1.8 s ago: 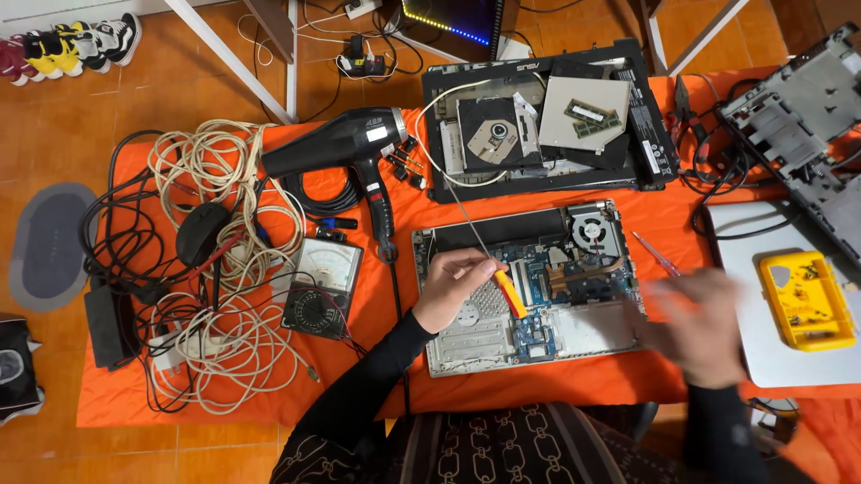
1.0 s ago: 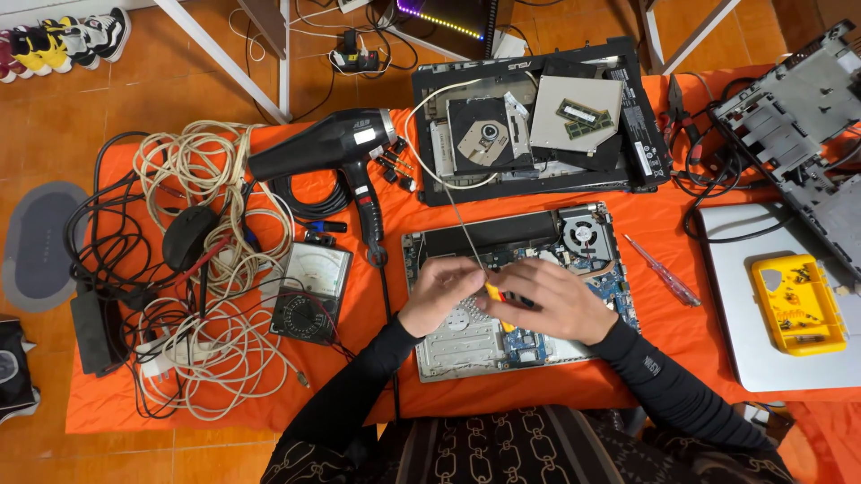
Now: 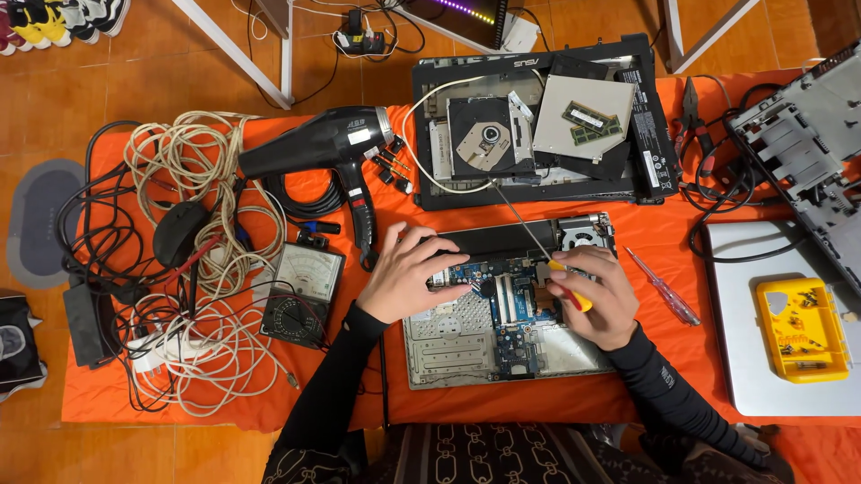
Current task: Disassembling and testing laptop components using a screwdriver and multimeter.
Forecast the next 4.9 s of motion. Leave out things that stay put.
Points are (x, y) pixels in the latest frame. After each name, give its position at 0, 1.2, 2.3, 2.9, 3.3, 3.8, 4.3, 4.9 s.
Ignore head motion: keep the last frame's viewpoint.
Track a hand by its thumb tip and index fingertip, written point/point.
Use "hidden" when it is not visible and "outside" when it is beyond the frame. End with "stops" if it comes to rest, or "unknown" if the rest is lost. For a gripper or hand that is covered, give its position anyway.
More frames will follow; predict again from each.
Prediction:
long screwdriver with yellow and red handle: (543, 253) (564, 236) (608, 218) (692, 205) (687, 205) (686, 208) (692, 210) (713, 213)
left hand: (468, 292)/(462, 263) (467, 290)/(466, 268) (468, 290)/(467, 266) (448, 295)/(447, 275) (451, 299)/(447, 273) (447, 300)/(445, 277) (448, 302)/(441, 281) (447, 297)/(443, 273)
right hand: (549, 281)/(558, 273) (587, 256)/(597, 242) (656, 230)/(653, 220) (766, 212)/(747, 203) (759, 209)/(743, 197) (760, 212)/(743, 200) (766, 216)/(748, 203) (746, 236)/(720, 238)

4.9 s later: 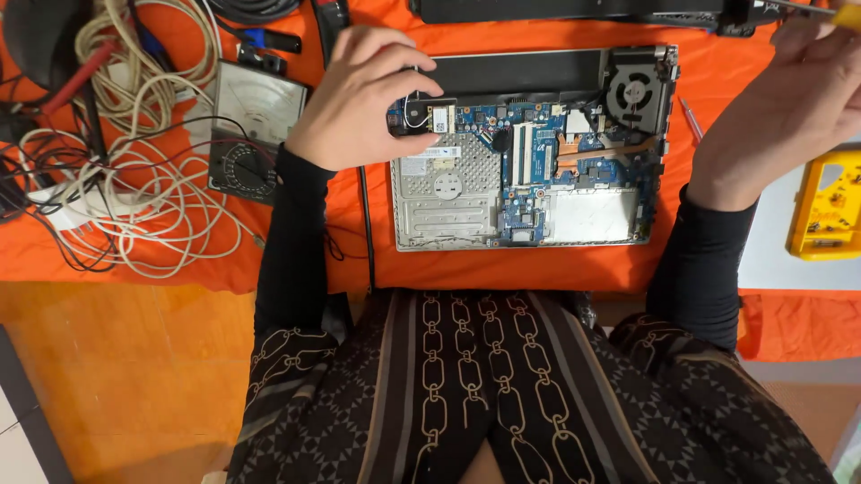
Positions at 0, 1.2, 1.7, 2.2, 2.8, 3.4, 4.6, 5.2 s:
long screwdriver with yellow and red handle: (827, 12) (499, 87) (482, 90) (480, 95) (479, 101) hidden (427, 131) hidden
left hand: (428, 139)/(423, 105) (436, 106)/(431, 98) (437, 106)/(431, 101) (438, 106)/(431, 101) (439, 106)/(431, 104) (431, 102)/(425, 99) (419, 105)/(429, 67) (416, 115)/(422, 74)
right hand: (860, 51)/(817, 55) (527, 92)/(551, 35) (507, 93)/(514, 44) (500, 99)/(511, 61) (490, 101)/(490, 62) (446, 122)/(441, 106) (443, 178)/(411, 169) (431, 180)/(385, 167)

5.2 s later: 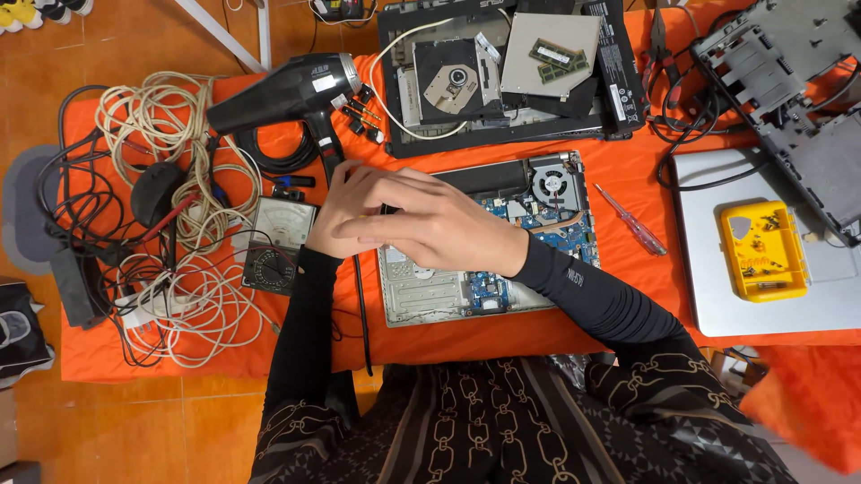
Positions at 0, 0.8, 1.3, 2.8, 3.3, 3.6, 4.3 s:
left hand: (392, 220)/(393, 192) (393, 229)/(392, 196) (394, 221)/(393, 197) (403, 219)/(397, 191) (401, 208)/(393, 185) (405, 213)/(392, 187) (406, 208)/(389, 172)
right hand: (380, 246)/(344, 233) (380, 246)/(348, 232) (386, 247)/(345, 227) (400, 255)/(370, 242) (400, 260)/(369, 243) (399, 244)/(365, 228) (400, 228)/(371, 206)

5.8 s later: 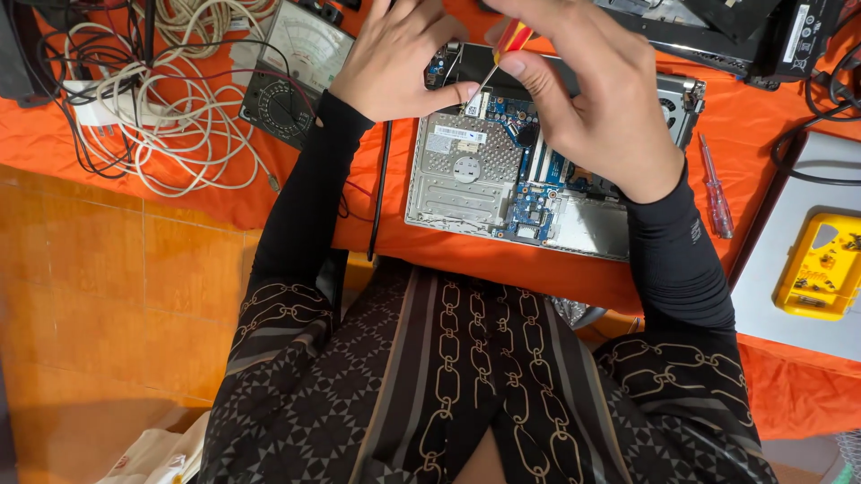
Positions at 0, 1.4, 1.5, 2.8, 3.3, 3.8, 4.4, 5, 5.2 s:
long screwdriver with yellow and red handle: (496, 62) hidden hidden outside (759, 177) (719, 150) (719, 136) (731, 147) (731, 147)
red multimeter probe: hidden hidden hidden hidden hidden hidden outside (552, 48) (560, 70)
black multimeter probe: hidden hidden hidden hidden hidden hidden hidden (548, 23) (536, 42)
left hand: (469, 90)/(448, 36) (468, 37)/(470, 14) (468, 40)/(470, 16) (451, 8)/outside (460, 18)/outside outside outside (452, 61)/(500, 26) (513, 94)/(574, 72)
right hand: (519, 65)/(509, 9) outside outside outside (780, 217)/(782, 229) (721, 197)/(723, 192) (730, 184)/(731, 177) (583, 120)/(632, 55) (559, 96)/(581, 26)

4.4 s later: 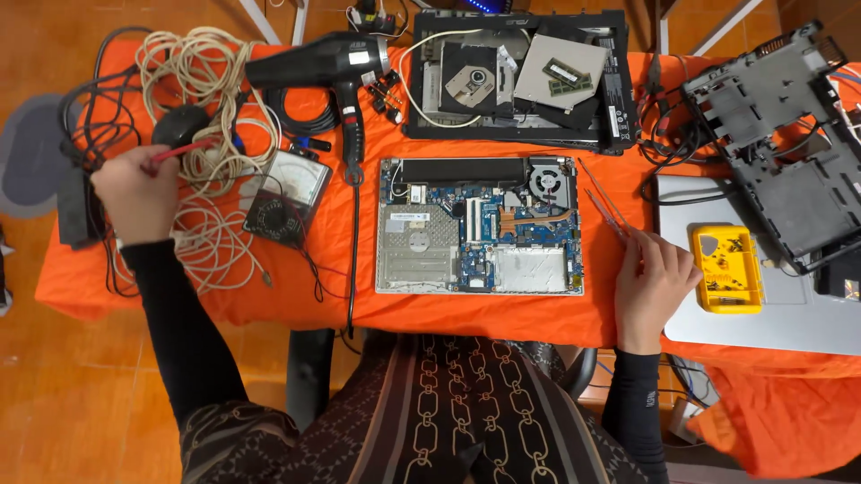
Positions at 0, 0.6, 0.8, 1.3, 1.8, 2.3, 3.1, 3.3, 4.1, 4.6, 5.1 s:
red multimeter probe: (180, 151) (450, 163) (463, 175) (489, 200) (491, 194) (526, 180) (496, 201) (490, 208) (464, 213) stops
black multimeter probe: hidden (437, 150) (439, 160) (442, 182) (444, 200) (366, 162) (376, 163) (378, 164) (393, 161) (396, 158) (392, 168)
left hand: (167, 168)/(165, 157) (400, 180)/(422, 156) (446, 196)/(477, 176) (438, 208)/(465, 189) (454, 222)/(462, 206) (374, 160)/(382, 151) (384, 169)/(385, 158) (387, 169)/(384, 160) (401, 170)/(388, 172) (407, 170)/(403, 166) (405, 181)/(399, 179)
right hand: (636, 242)/(634, 236) (499, 207)/(510, 162) (478, 194)/(475, 152) (489, 196)/(480, 166) (487, 195)/(476, 168) (514, 179)/(510, 165) (484, 215)/(481, 198) (481, 228)/(475, 207) (460, 233)/(452, 201) (459, 230)/(453, 198) (459, 225)/(453, 200)

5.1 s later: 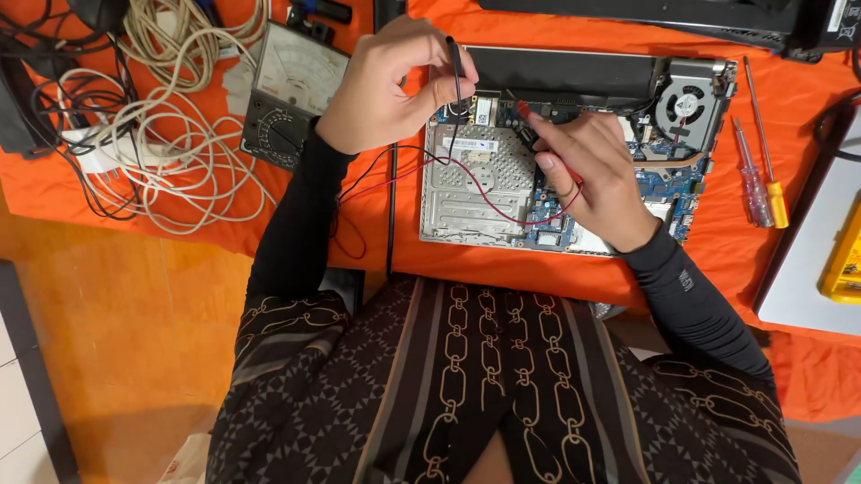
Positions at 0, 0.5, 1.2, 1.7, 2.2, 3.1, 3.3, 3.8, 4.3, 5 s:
red multimeter probe: (546, 140) (524, 149) (511, 148) (505, 139) (497, 137) (507, 140) stops
black multimeter probe: (455, 60) (464, 86) (463, 92) (466, 99) (463, 104) (460, 98) (456, 97) stops
left hand: (471, 85)/(463, 80) (473, 108)/(460, 100) (470, 111)/(472, 104) (471, 117)/(471, 110) (464, 118)/(470, 113) (468, 119)/(478, 104) (464, 118)/(474, 107) (459, 118)/(473, 107) stops
right hand: (535, 158)/(536, 120) (514, 170)/(510, 133) (504, 167)/(498, 131) (505, 163)/(494, 129) (502, 162)/(490, 131) (512, 167)/(501, 129) stops

